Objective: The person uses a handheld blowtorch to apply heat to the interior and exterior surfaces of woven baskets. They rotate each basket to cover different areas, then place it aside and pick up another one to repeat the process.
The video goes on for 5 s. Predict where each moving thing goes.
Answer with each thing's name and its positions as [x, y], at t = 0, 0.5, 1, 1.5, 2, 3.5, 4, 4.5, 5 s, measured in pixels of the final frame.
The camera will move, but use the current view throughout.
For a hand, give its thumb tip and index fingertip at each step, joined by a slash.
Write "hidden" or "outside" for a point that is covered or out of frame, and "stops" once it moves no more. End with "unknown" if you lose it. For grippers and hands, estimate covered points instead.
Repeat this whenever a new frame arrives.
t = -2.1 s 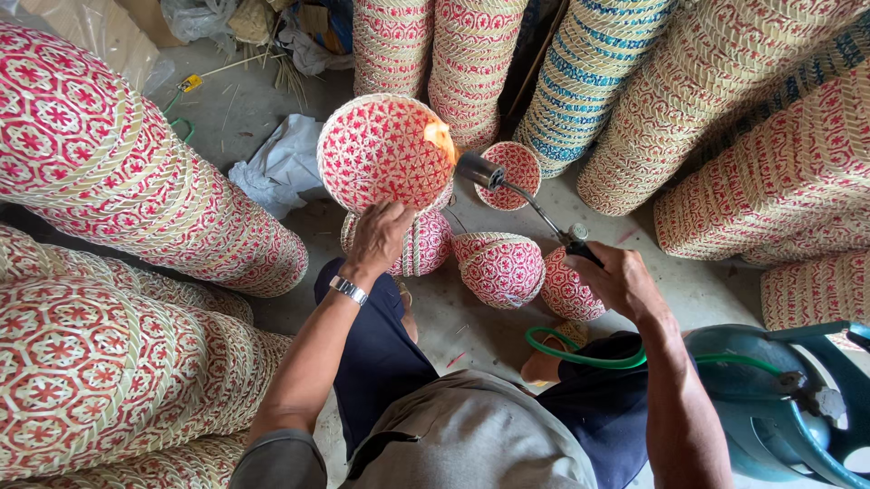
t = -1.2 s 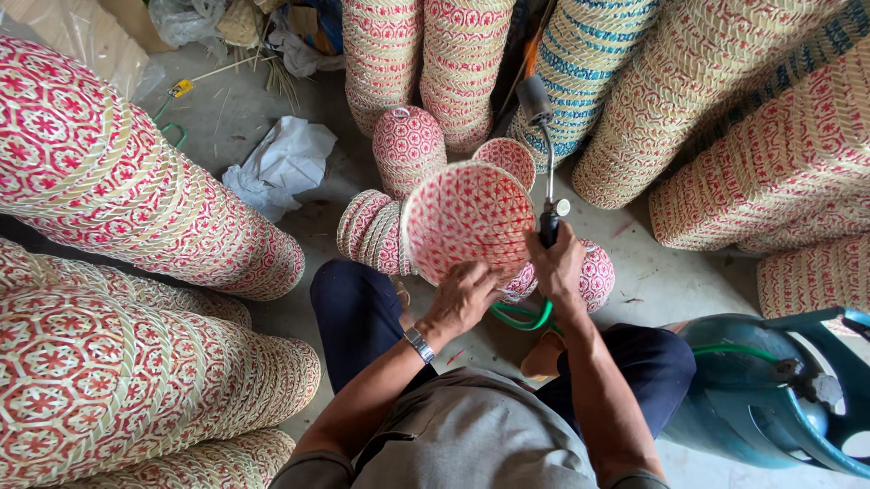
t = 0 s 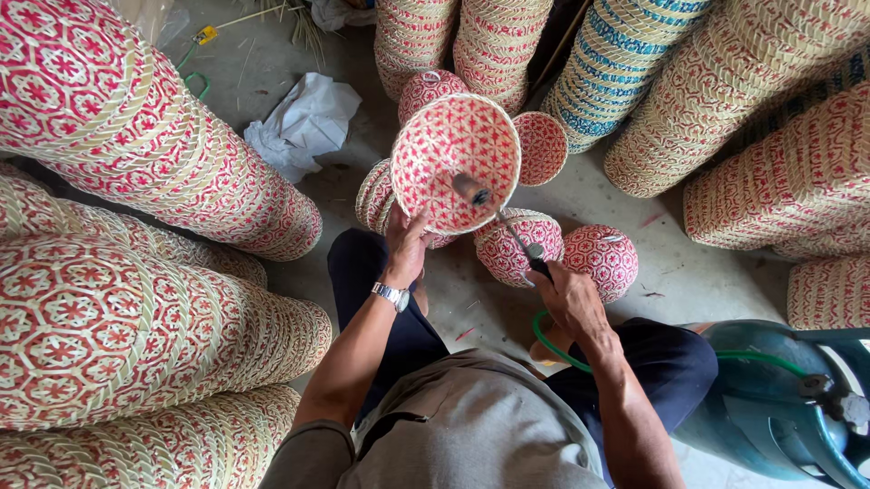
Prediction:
handheld gas blowtorch: [506, 228] [508, 227] [488, 229] [545, 221] [517, 216] [598, 175] [590, 211] [564, 225] [619, 199]
red-patterned woven basket: [455, 163] [427, 139] [439, 150] [432, 147] [456, 168] [503, 223] [440, 182] [421, 142] [433, 162]
left hand: [425, 210]/[413, 188] [406, 194]/[386, 174] [420, 205]/[401, 187] [403, 197]/[384, 178] [421, 205]/[412, 190] [487, 265]/[471, 218] [413, 215]/[411, 215] [353, 168]/[373, 145] [400, 185]/[403, 188]
right hand: [530, 273]/[542, 273] [539, 289]/[550, 283] [514, 283]/[526, 282] [560, 287]/[570, 294] [539, 273]/[548, 280] [566, 235]/[570, 249] [625, 276]/[624, 300] [601, 289]/[606, 312] [620, 270]/[611, 291]

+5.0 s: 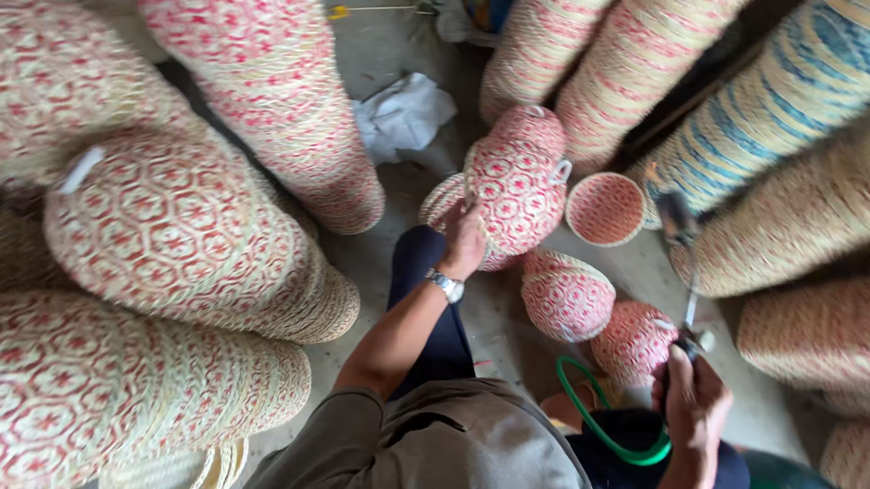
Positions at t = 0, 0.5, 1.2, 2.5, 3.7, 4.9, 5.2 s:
handheld gas blowtorch: [693, 283] [671, 269] [646, 278] [701, 287] [707, 277] [620, 234] [609, 230]
red-patterned woven basket: [514, 194] [431, 101] outside outside stops
red-patterned woven basket: [567, 297] [567, 297] [567, 297] [567, 297] [585, 297] [497, 165] [475, 165]
left hand: [475, 205]/[477, 208] [392, 135]/[399, 119] outside [333, 62]/[264, 37] [559, 293]/[550, 287] [412, 117]/[421, 125] [376, 122]/[397, 120]
right hand: [677, 349]/[660, 367] [661, 339]/[649, 356] [642, 345]/[633, 353] [676, 350]/[667, 361] [677, 330]/[674, 341] [643, 316]/[646, 333] [629, 312]/[633, 328]

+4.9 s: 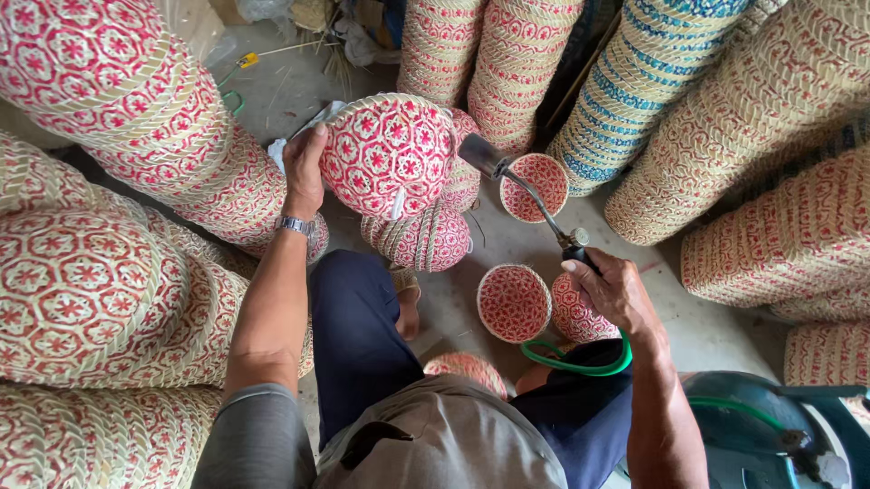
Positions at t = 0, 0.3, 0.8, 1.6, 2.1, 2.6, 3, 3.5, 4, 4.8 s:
handheld gas blowtorch: [533, 197] [520, 195] [519, 210] [507, 253] [522, 231] [528, 212] [516, 233] [533, 205] [496, 212] [510, 250]
red-patterned woven basket: [386, 155] [371, 156] [367, 152] [391, 140] [394, 138] [395, 156] [393, 154] [404, 172] [416, 180] [395, 162]
left hand: [320, 130]/[333, 137] [288, 142]/[310, 137] [285, 146]/[309, 134] [327, 169]/[353, 151] [321, 157]/[341, 146] [329, 148]/[345, 164] [334, 150]/[350, 164] [362, 180]/[370, 183] [379, 191]/[390, 199] [347, 173]/[363, 162]
right hand: [568, 267]/[576, 283] [553, 266]/[563, 280] [550, 274]/[559, 291] [531, 305]/[537, 321] [547, 287]/[552, 307] [558, 279]/[567, 297] [549, 294]/[556, 302] [558, 266]/[564, 276] [532, 268]/[544, 267] [543, 301]/[551, 315]

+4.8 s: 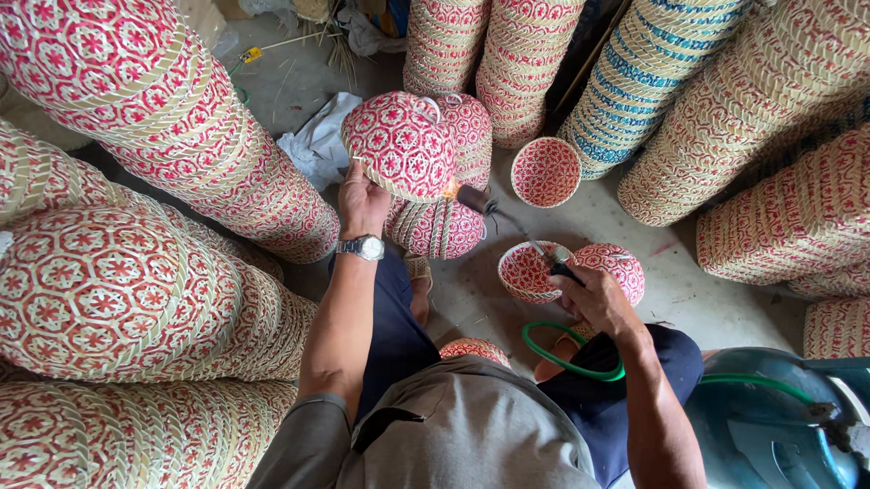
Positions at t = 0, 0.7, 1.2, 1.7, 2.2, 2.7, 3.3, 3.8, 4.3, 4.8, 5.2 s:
handheld gas blowtorch: [519, 230] [529, 188] [535, 160] [553, 150] [554, 163] [498, 225] [471, 235] [502, 229] [476, 234] [528, 228] [503, 210]
red-patterned woven basket: [398, 145] [387, 145] [408, 147] [470, 192] [497, 258] [470, 200] [418, 158] [386, 154] [414, 168] [409, 156] [442, 174]
left hand: [350, 160]/[365, 148] [409, 187]/[411, 175] [419, 222]/[426, 215] [487, 267]/[491, 253] [453, 219]/[446, 196] [420, 228]/[424, 215] [397, 215]/[383, 202] [389, 217]/[371, 208] [406, 227]/[386, 215] [388, 209]/[382, 199] [411, 222]/[403, 209]
right hand: [554, 279]/[563, 294] [562, 246]/[570, 250] [563, 225]/[568, 231] [523, 220]/[548, 231] [559, 239]/[575, 233] [529, 270]/[534, 261] [513, 284]/[517, 273] [530, 295]/[536, 285] [513, 288]/[519, 279] [553, 292]/[558, 301] [527, 265]/[532, 261]

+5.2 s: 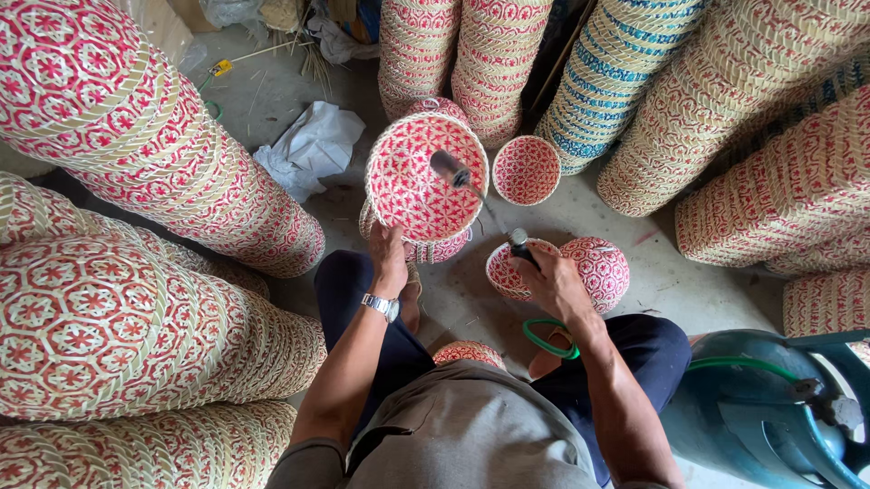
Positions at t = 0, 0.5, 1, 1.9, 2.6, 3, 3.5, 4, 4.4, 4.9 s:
handheld gas blowtorch: [489, 211] [536, 228] [515, 219] [529, 213] [546, 183] [544, 174] [540, 223] [544, 194] [581, 205] [570, 211]
red-patterned woven basket: [427, 177] [412, 176] [417, 188] [442, 204] [470, 244] [467, 234] [403, 178] [389, 174] [374, 150] outside
left hand: [399, 227]/[390, 214] [360, 192]/[364, 199] [366, 181]/[367, 195] [393, 206]/[395, 214] [413, 226]/[415, 235] [485, 304]/[476, 295] [347, 193]/[355, 190] [351, 200]/[352, 197] [323, 186]/[327, 178] outside
right hand: [516, 265]/[521, 260] [563, 290]/[567, 310] [543, 281]/[550, 296] [552, 272]/[557, 272] [528, 248]/[547, 248] [536, 234]/[542, 240] [573, 276]/[574, 300] [568, 264]/[564, 278] [598, 276]/[590, 287] [590, 273]/[594, 259]

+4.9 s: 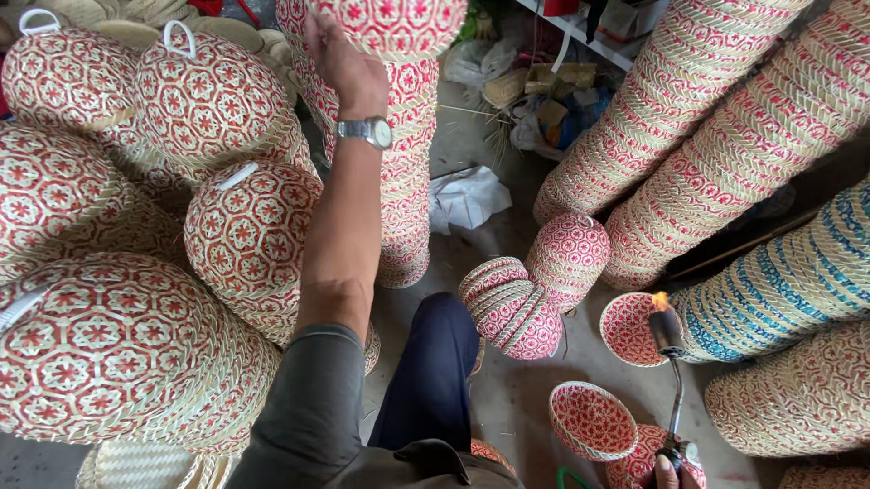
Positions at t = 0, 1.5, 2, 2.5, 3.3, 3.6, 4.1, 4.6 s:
handheld gas blowtorch: [678, 387] [663, 398] [652, 397] [689, 384] [738, 395] [727, 393] [738, 407] [641, 373]
red-patterned woven basket: [593, 421] [593, 421] [593, 421] [593, 421] [611, 393] [604, 389] [608, 373] [592, 252]
right hand: [668, 454]/[677, 445] [648, 448]/[641, 455] [639, 451]/[631, 460] [664, 452]/[653, 466] [705, 449]/[701, 450] [701, 452]/[695, 454] [708, 464]/[698, 466] [634, 445]/[630, 454]

